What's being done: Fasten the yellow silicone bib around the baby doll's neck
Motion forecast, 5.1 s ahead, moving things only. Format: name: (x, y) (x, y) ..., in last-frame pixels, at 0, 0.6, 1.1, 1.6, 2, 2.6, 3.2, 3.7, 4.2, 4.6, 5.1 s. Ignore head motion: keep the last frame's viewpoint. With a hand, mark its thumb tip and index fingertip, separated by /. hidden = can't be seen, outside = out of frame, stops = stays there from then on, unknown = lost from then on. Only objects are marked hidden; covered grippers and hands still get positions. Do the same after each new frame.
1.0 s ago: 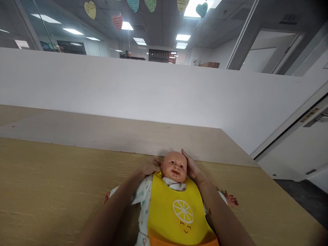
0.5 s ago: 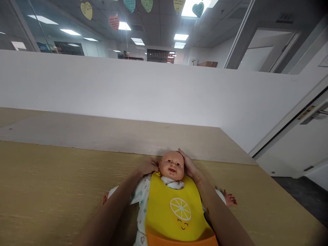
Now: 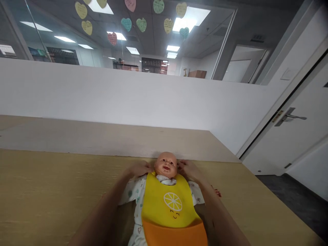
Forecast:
baby doll in white patterned onesie: (166, 180) (167, 186) hidden hidden hidden hidden hidden hidden hidden outside outside
yellow silicone bib with orange pocket: (171, 210) (172, 227) hidden hidden hidden outside outside outside outside outside outside
left hand: (154, 173)/(149, 175) (155, 178)/(153, 180) unknown
right hand: (177, 163)/(177, 169) (183, 175)/(180, 178) unknown

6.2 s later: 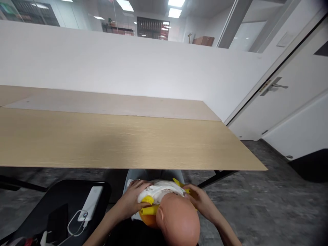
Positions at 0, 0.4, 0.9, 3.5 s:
baby doll in white patterned onesie: (168, 208) (167, 199) (168, 197) (163, 128)
yellow silicone bib with orange pocket: (149, 210) (149, 203) (149, 203) (170, 139)
left hand: (153, 206)/(154, 186) (151, 196)/(152, 183) (150, 189)/(152, 182) unknown
right hand: (185, 195)/(182, 191) (181, 198)/(178, 192) (186, 193)/(181, 191) (192, 123)/(190, 125)

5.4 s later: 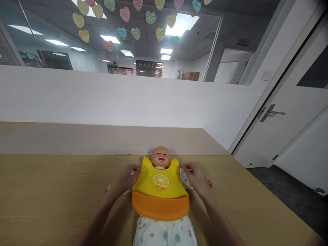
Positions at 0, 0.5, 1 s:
left hand: (140, 170)/(140, 168) (146, 162)/(151, 157) (151, 164)/(155, 162)
right hand: (184, 167)/(182, 168) (168, 156)/(167, 153) (174, 162)/(169, 161)

